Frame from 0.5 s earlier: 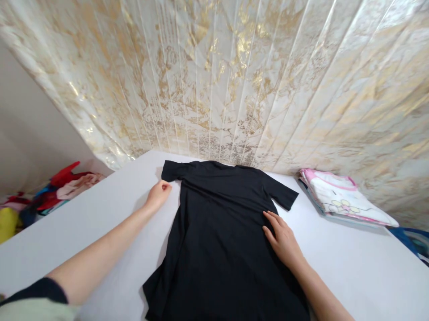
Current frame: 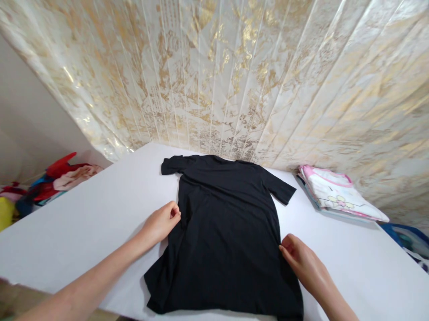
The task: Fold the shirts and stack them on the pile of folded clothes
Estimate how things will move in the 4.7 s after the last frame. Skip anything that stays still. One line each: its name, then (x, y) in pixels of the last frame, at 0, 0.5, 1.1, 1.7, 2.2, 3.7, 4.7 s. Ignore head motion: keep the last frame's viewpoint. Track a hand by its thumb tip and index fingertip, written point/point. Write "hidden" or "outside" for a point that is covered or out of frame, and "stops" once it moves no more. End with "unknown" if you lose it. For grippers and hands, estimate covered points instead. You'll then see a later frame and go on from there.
black T-shirt: (227, 230) (227, 231) (232, 238) (232, 229) (222, 223) (231, 208) (232, 212)
left hand: (177, 215)/(176, 217) (173, 219)/(167, 223) (187, 202)/(187, 201) (202, 184)/(202, 181) (199, 174)/(199, 173) (216, 165)/(217, 155) (187, 173)/(184, 167)
right hand: (282, 244)/(286, 250) (287, 253)/(280, 239) (289, 231)/(284, 224) (266, 202)/(262, 199) (264, 207)/(267, 197) (261, 172)/(262, 163) (280, 204)/(281, 195)

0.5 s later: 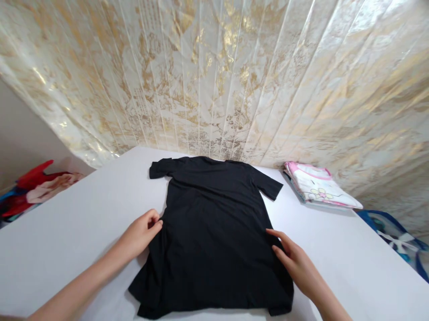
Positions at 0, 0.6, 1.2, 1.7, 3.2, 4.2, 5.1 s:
black T-shirt: (216, 230) (221, 236) (221, 226) (211, 222) (221, 205) (223, 210) (221, 211)
left hand: (162, 223)/(155, 228) (176, 205)/(176, 203) (192, 186)/(192, 183) (189, 176)/(189, 175) (205, 166)/(206, 156) (176, 176)/(174, 169) (177, 184)/(174, 187)
right hand: (275, 246)/(269, 234) (276, 225)/(271, 219) (254, 199)/(251, 197) (253, 204)/(256, 194) (249, 170)/(250, 162) (268, 200)/(269, 192) (271, 208)/(272, 211)

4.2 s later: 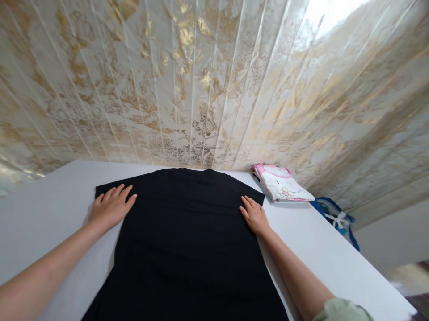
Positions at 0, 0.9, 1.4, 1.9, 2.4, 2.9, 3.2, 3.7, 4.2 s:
black T-shirt: (191, 236) (187, 242) (186, 246) (179, 266) stops
left hand: (134, 196)/(131, 188) (133, 209)/(129, 213) (128, 207)/(138, 202) (143, 203)/(148, 212) (296, 286)/(277, 280) outside outside outside outside
right hand: (241, 208)/(241, 198) (244, 216)/(246, 219) (242, 214)/(242, 207) (240, 196)/(241, 196) (217, 197)/(215, 197) (216, 199)/(214, 198) (220, 195)/(218, 196) (227, 187)/(225, 187) (239, 188)/(235, 188)

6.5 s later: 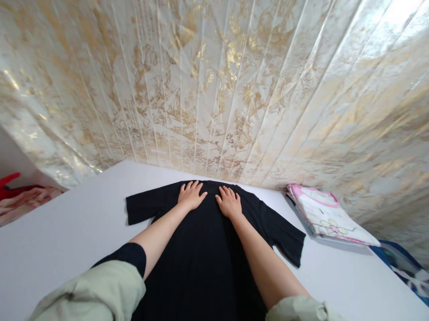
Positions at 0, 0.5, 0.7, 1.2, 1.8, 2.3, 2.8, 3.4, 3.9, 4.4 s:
black T-shirt: (204, 250) (213, 252) (215, 253) (218, 259) (209, 255) (212, 253) (211, 257) (214, 266) (211, 265) (221, 268)
right hand: (217, 196)/(220, 188) (242, 206)/(243, 197) (264, 209)/(265, 200) (289, 228)/(292, 222) (292, 229)/(296, 225) (300, 238)/(295, 231) (301, 234)/(304, 227) (272, 216)/(266, 206) (267, 236)/(259, 232) (268, 253)/(259, 242)

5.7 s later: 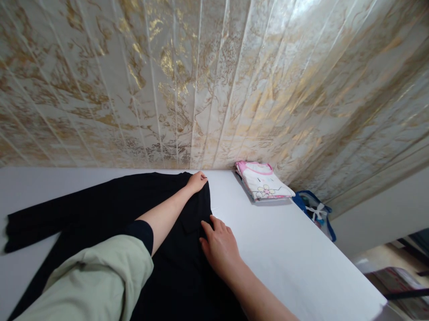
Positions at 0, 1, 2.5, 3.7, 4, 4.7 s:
black T-shirt: (147, 245) (144, 256) (123, 289) (138, 271) (133, 275) (135, 276)
left hand: (208, 179)/(206, 178) (203, 195)/(206, 191) (73, 237)/(84, 230) (33, 181)/(33, 177) (70, 192)/(76, 185) (54, 244)/(60, 238)
right hand: (204, 239)/(202, 222) (204, 239)/(200, 222) (100, 234)/(105, 213) (70, 240)/(85, 215) (120, 208)/(120, 194) (102, 224)/(101, 213)

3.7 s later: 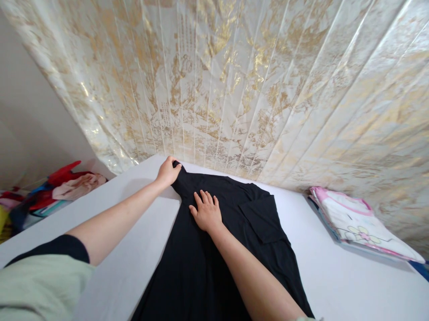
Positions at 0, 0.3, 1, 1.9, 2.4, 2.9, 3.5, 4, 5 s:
black T-shirt: (221, 250) (223, 250) (222, 252) (220, 241) (217, 236) (219, 241) (220, 247) (223, 235) (224, 231)
left hand: (180, 165)/(180, 163) (198, 177)/(198, 173) (182, 205)/(185, 203) (181, 206)/(184, 204) (177, 204)/(183, 198) (178, 202)/(182, 199) (187, 198)/(191, 193) (217, 221)/(221, 220) (215, 220)/(220, 218)
right hand: (190, 206)/(195, 193) (216, 196)/(214, 186) (204, 204)/(203, 196) (209, 181)/(206, 175) (204, 177)/(202, 172) (190, 194)/(196, 183) (241, 200)/(238, 198) (233, 186)/(233, 180) (219, 182)/(221, 176)

